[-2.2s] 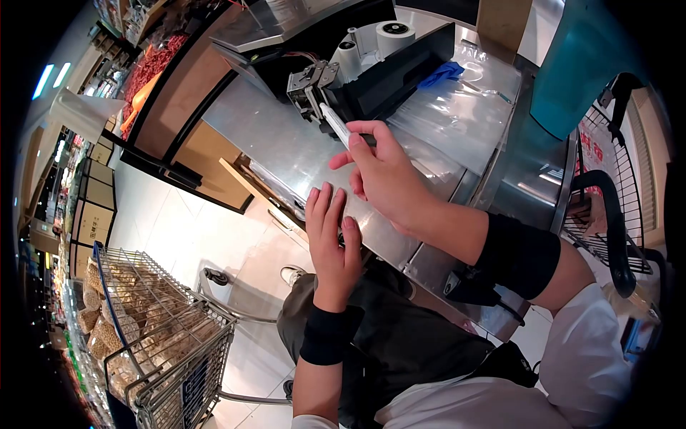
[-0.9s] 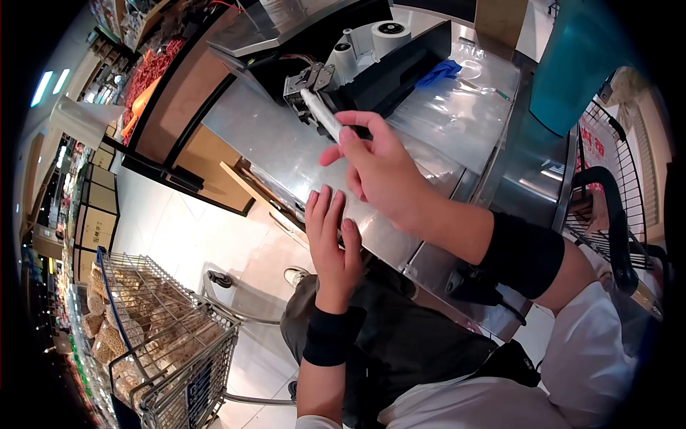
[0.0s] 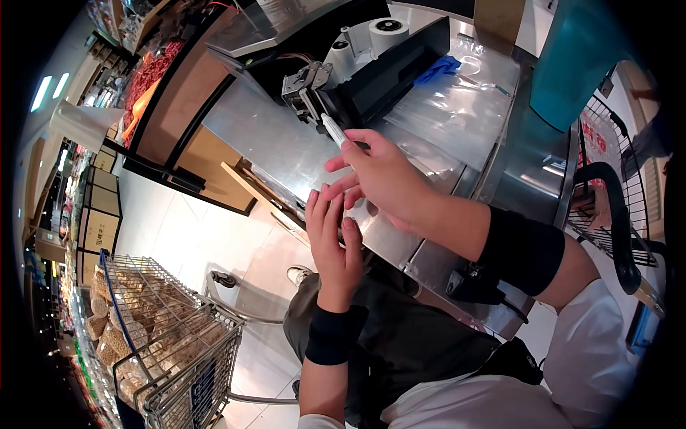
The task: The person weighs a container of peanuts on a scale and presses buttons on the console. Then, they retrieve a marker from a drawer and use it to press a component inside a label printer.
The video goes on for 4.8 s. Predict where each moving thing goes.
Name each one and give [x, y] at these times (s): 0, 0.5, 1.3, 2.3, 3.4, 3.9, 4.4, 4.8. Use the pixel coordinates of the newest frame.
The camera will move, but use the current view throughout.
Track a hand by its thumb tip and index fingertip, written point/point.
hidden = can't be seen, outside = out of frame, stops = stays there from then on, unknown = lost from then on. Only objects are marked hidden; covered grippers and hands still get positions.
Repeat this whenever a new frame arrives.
white marker pen: [339, 137] [340, 135] [344, 132] [342, 123] [332, 100] [335, 131] [330, 121] [329, 119]
right hand: [344, 139]/[344, 137] [347, 140]/[348, 129] [355, 135]/[351, 128] [357, 123]/[342, 121] [339, 114]/[336, 96] [336, 144]/[338, 139] [334, 135]/[338, 125] [335, 132]/[338, 124]

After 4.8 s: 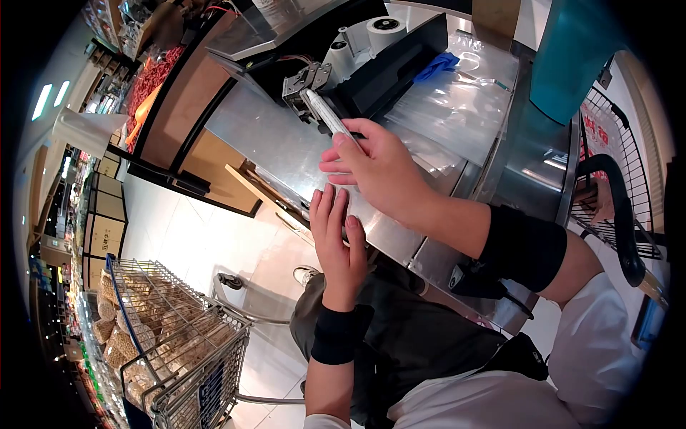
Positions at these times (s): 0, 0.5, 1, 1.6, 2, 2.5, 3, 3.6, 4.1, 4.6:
white marker pen: [330, 119] [329, 119] [328, 120] [330, 125] [332, 128] [335, 133] [337, 136] [340, 134] [339, 136] [344, 138]
right hand: [336, 132]/[339, 124] [338, 130]/[328, 139] [337, 131]/[328, 148] [339, 134]/[332, 160] [341, 136]/[333, 161] [343, 139]/[336, 165] [343, 141]/[337, 168] [345, 136]/[337, 153] [343, 138]/[337, 151] [351, 128]/[341, 148]

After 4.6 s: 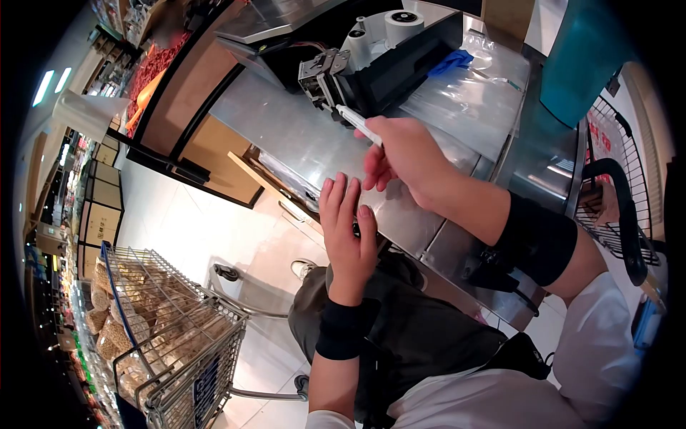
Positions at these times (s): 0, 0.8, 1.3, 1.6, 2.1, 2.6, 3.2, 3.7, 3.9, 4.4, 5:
white marker pen: [361, 125] [363, 108] [362, 111] [360, 115] [358, 121] [360, 123] [356, 103] [357, 102] [356, 101] [353, 74] [364, 117]
right hand: [369, 115]/[357, 135] [371, 96]/[362, 91] [364, 116]/[364, 100] [362, 121]/[361, 103] [364, 134]/[358, 116] [360, 135]/[351, 112] [361, 125]/[353, 99] [360, 122]/[354, 98] [361, 121]/[353, 97] [364, 109]/[359, 74] [366, 125]/[358, 112]

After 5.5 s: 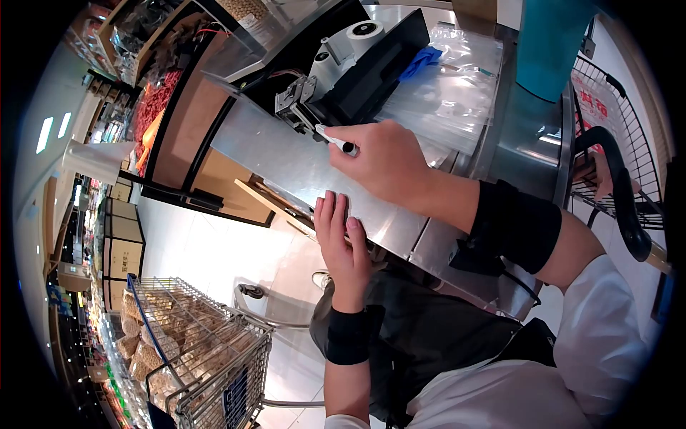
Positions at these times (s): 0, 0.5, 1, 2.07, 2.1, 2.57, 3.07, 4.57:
white marker pen: [336, 139] [334, 146] [330, 143] [324, 139] [326, 142] [335, 140] [332, 141] [324, 130]
right hand: [337, 146]/[333, 133] [339, 154]/[330, 141] [333, 156]/[323, 136] [328, 151]/[319, 131] [329, 151]/[321, 132] [337, 148]/[332, 133] [337, 149]/[329, 133] [328, 141]/[323, 123]

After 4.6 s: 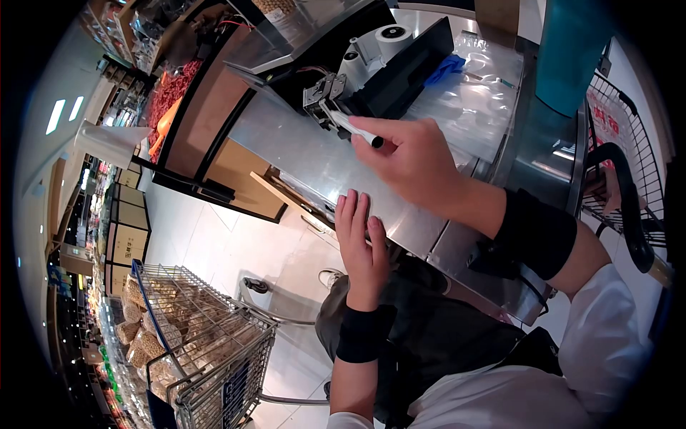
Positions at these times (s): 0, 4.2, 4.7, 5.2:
white marker pen: [356, 128] [356, 150] [355, 146] [353, 142]
right hand: [360, 138]/[354, 121] [348, 164]/[353, 145] [353, 158]/[354, 141] [356, 155]/[354, 139]

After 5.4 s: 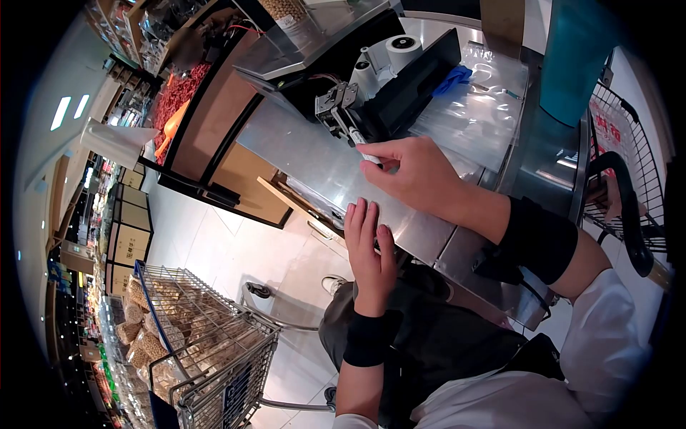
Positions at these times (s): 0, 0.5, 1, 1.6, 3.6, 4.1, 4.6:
white marker pen: [366, 150] [363, 146] [361, 139] [359, 134] [369, 151] [368, 150] [364, 139]

